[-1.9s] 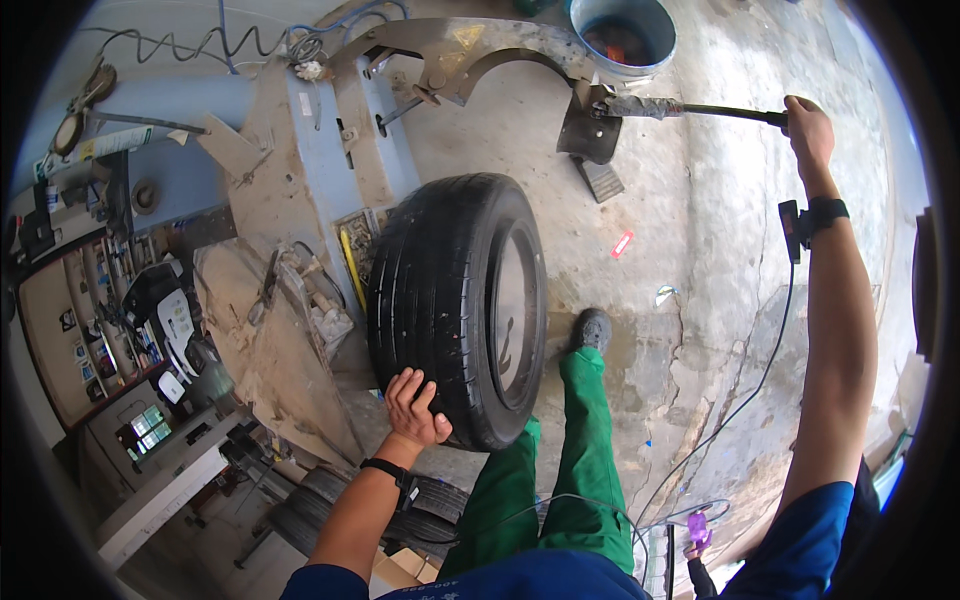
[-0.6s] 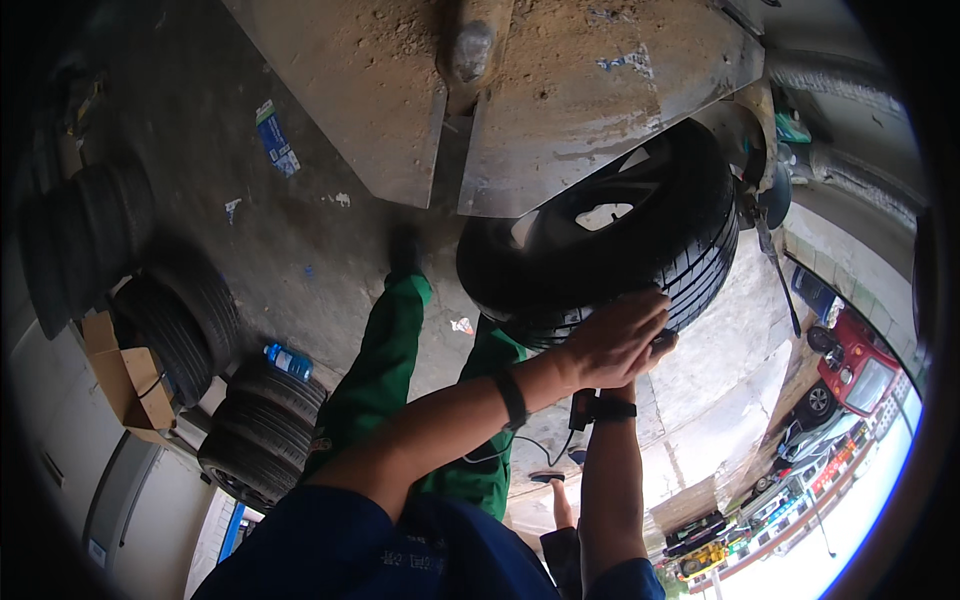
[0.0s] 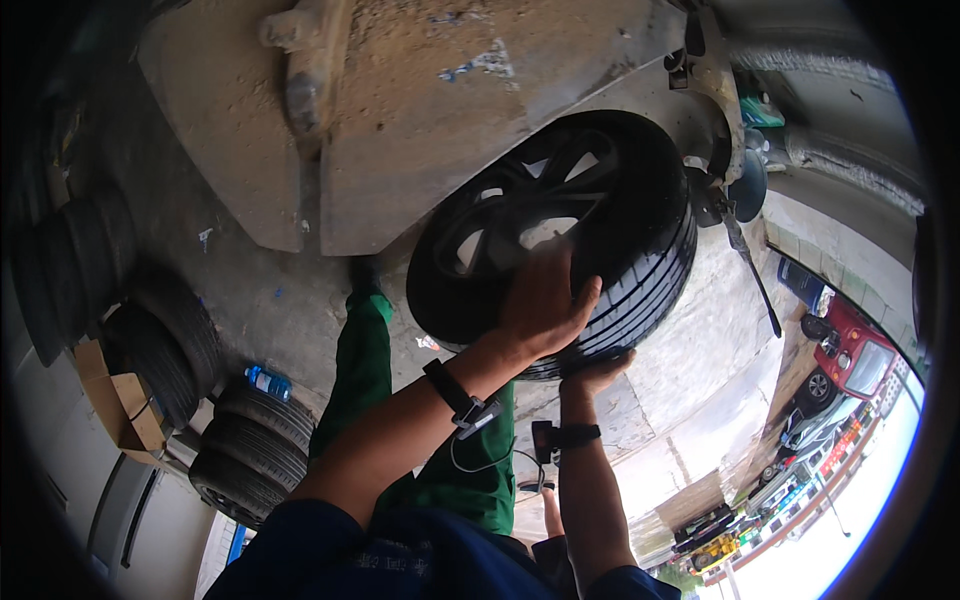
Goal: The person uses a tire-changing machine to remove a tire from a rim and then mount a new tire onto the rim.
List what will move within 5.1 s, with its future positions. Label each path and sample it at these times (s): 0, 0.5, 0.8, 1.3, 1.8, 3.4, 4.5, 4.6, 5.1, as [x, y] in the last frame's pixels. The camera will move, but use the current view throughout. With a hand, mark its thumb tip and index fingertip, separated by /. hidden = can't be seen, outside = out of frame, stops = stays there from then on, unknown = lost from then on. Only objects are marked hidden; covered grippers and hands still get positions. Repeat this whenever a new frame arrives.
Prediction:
car wheel with black tire: [552, 240] [547, 261] [462, 261] [436, 303] [422, 309] [537, 199] [649, 227] [645, 229] [634, 249]
left hand: [584, 287]/[559, 246] [419, 331]/[426, 290] [312, 313]/[329, 300] [408, 304]/[363, 292] [429, 264]/[385, 273] [421, 219]/[431, 224] [624, 239]/[646, 186] [620, 240]/[643, 187] [616, 239]/[646, 196]
right hand: [627, 356]/[609, 332] [597, 299]/[574, 282] [500, 293]/[491, 288] [485, 333]/[459, 325] [452, 341]/[440, 336] [535, 312]/[531, 285] [824, 285]/[811, 276] [827, 282]/[818, 275] [822, 253]/[802, 242]

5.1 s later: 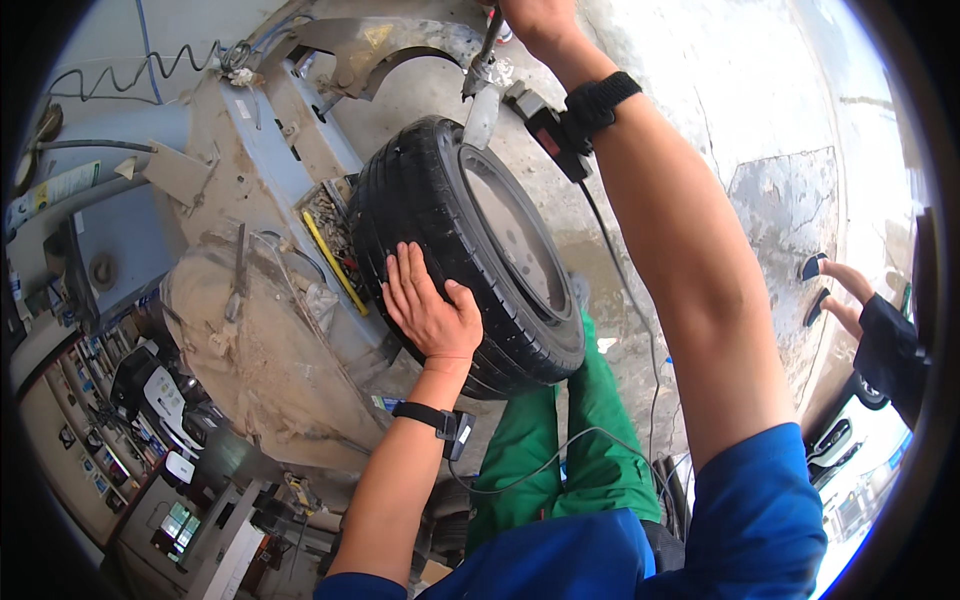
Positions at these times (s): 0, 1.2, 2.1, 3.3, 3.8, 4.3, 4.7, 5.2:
car wheel with black tire: [468, 258] [474, 257] hidden [462, 295] [457, 269] [440, 274] [431, 274] [440, 300]
bead breaker arm with shovel and lever: [480, 78] [477, 86] [476, 82] hidden [441, 125] [471, 95] [499, 86] [505, 86]
right hand: outside outside outside [393, 131]/[397, 129] [409, 66]/[407, 62] outside [649, 43]/[648, 47] [677, 54]/[675, 69]

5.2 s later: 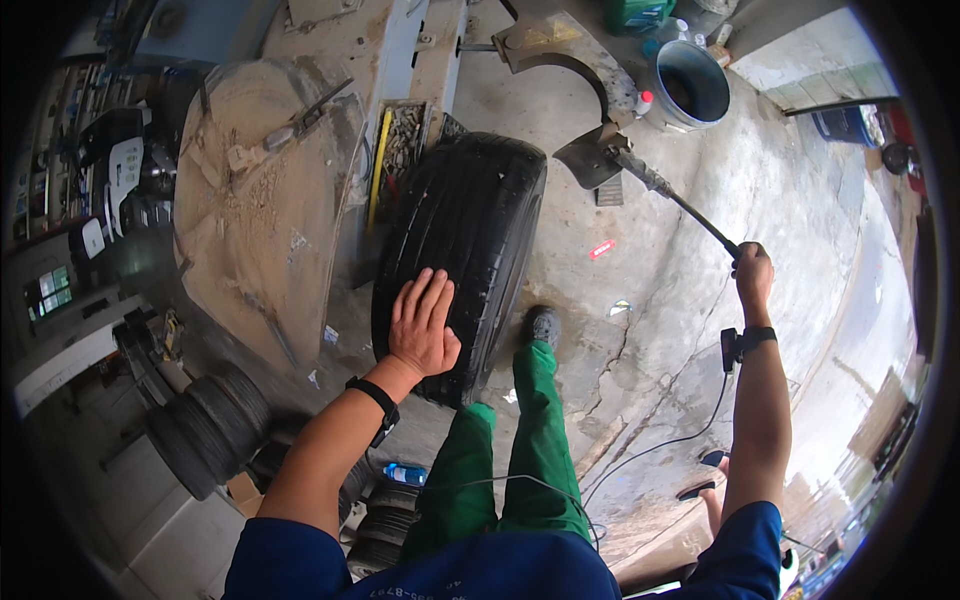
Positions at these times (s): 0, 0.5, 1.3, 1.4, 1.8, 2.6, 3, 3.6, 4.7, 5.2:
car wheel with black tire: [461, 267] [434, 323] [394, 412] [399, 418] [416, 429] [458, 423] [482, 400] [430, 470] [103, 374] [134, 294]
bead breaker arm with shovel and lever: [618, 153] [595, 163] stops
left hand: [449, 331]/[450, 286] [432, 423]/[430, 398] [378, 403]/[367, 393] [381, 407]/[373, 398] [413, 435]/[420, 433] [444, 470]/[440, 459] [471, 427]/[477, 419] [448, 494]/[456, 482] [215, 442]/[211, 416] [211, 411]/[199, 385]
right hand: [756, 244]/[744, 251] [510, 284]/[497, 248] [433, 424]/[392, 386] [445, 435]/[406, 397] [475, 448]/[454, 430] [468, 387]/[492, 361] [470, 418]/[493, 391] [424, 513]/[435, 484] [106, 442]/[59, 393] [110, 243]/[108, 165]

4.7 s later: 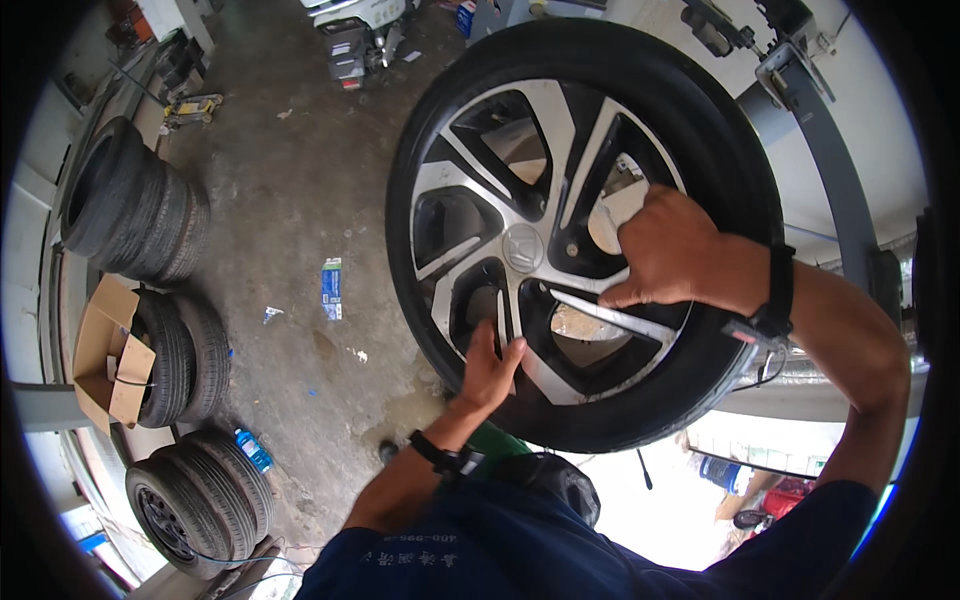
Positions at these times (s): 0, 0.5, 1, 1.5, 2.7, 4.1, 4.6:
car wheel with black tire: [578, 237] [561, 219] [554, 262] [537, 243] [549, 267] [556, 260] [555, 260]
left hand: [508, 341]/[492, 319] [477, 312]/[500, 293] [486, 323]/[507, 312] [450, 273]/[470, 269] [232, 254]/[237, 262] [208, 283]/[213, 295] [209, 280]/[209, 293]
right hand: [613, 289]/[653, 250] [611, 211]/[651, 213] [612, 273]/[630, 286] [602, 266]/[619, 273] [586, 374]/[614, 398] [573, 375]/[604, 406] [573, 371]/[603, 403]

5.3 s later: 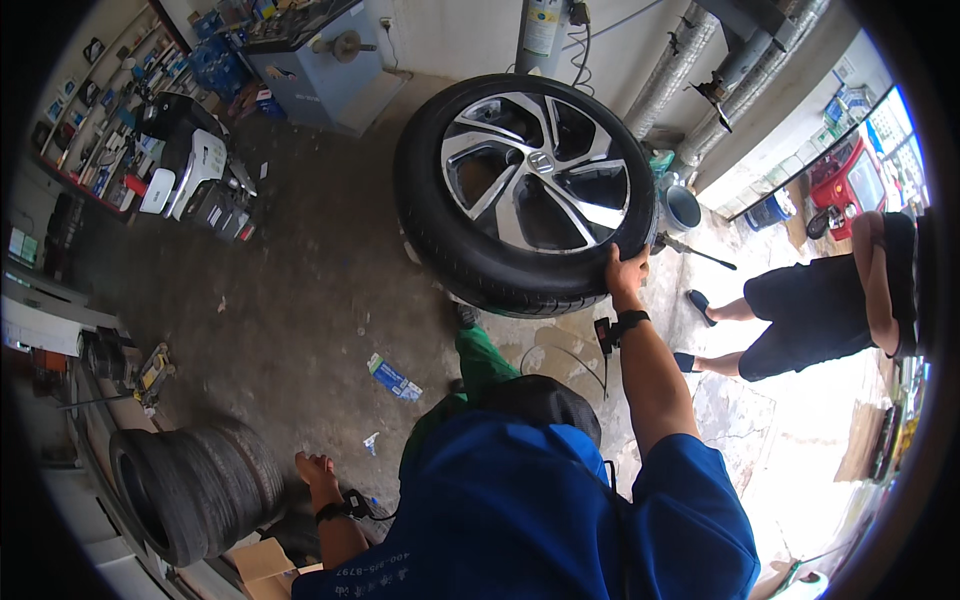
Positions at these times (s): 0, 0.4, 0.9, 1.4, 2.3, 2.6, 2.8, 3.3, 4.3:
left hand: [299, 450]/[308, 463] [297, 440]/[309, 447] [300, 445]/[312, 449] [300, 443]/[314, 443] [346, 319]/[353, 327] [399, 233]/[388, 244] [406, 202]/[387, 219] [407, 216]/[388, 228] [461, 113]/[446, 99]
right hand: [611, 247]/[651, 246] [612, 248]/[652, 248] [611, 245]/[654, 244] [613, 244]/[652, 244] [614, 246]/[656, 246] [615, 249]/[657, 247] [624, 253]/[653, 258] [636, 248]/[663, 263] [647, 258]/[671, 268]

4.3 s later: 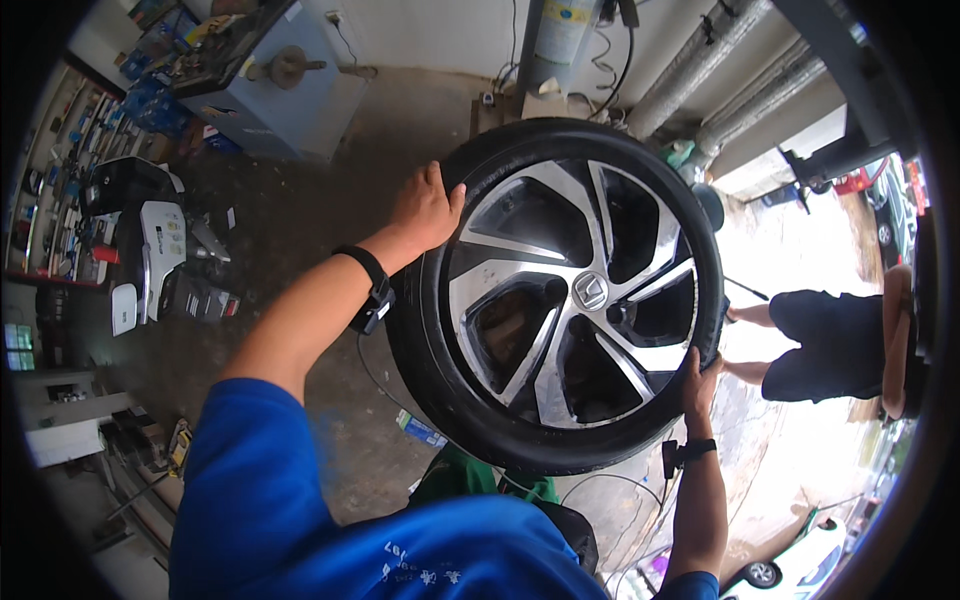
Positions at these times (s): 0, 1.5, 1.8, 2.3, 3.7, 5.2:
car wheel with black tire: [555, 295] [618, 326] [606, 334] [604, 332] [597, 313] [590, 329]
tire changer swing arm with mounting head: [855, 142] [855, 142] [855, 142] [855, 142] [855, 142] [867, 171]
left hand: [459, 188]/[431, 161] [577, 461]/[587, 420] [583, 455]/[590, 415] [588, 449]/[594, 411] [588, 472]/[592, 432] [551, 462]/[554, 433]
right hand: [698, 350]/[719, 347] [683, 343]/[695, 329] [703, 372]/[696, 363] [711, 412]/[704, 405] [861, 183]/[864, 168] [847, 188]/[839, 158]

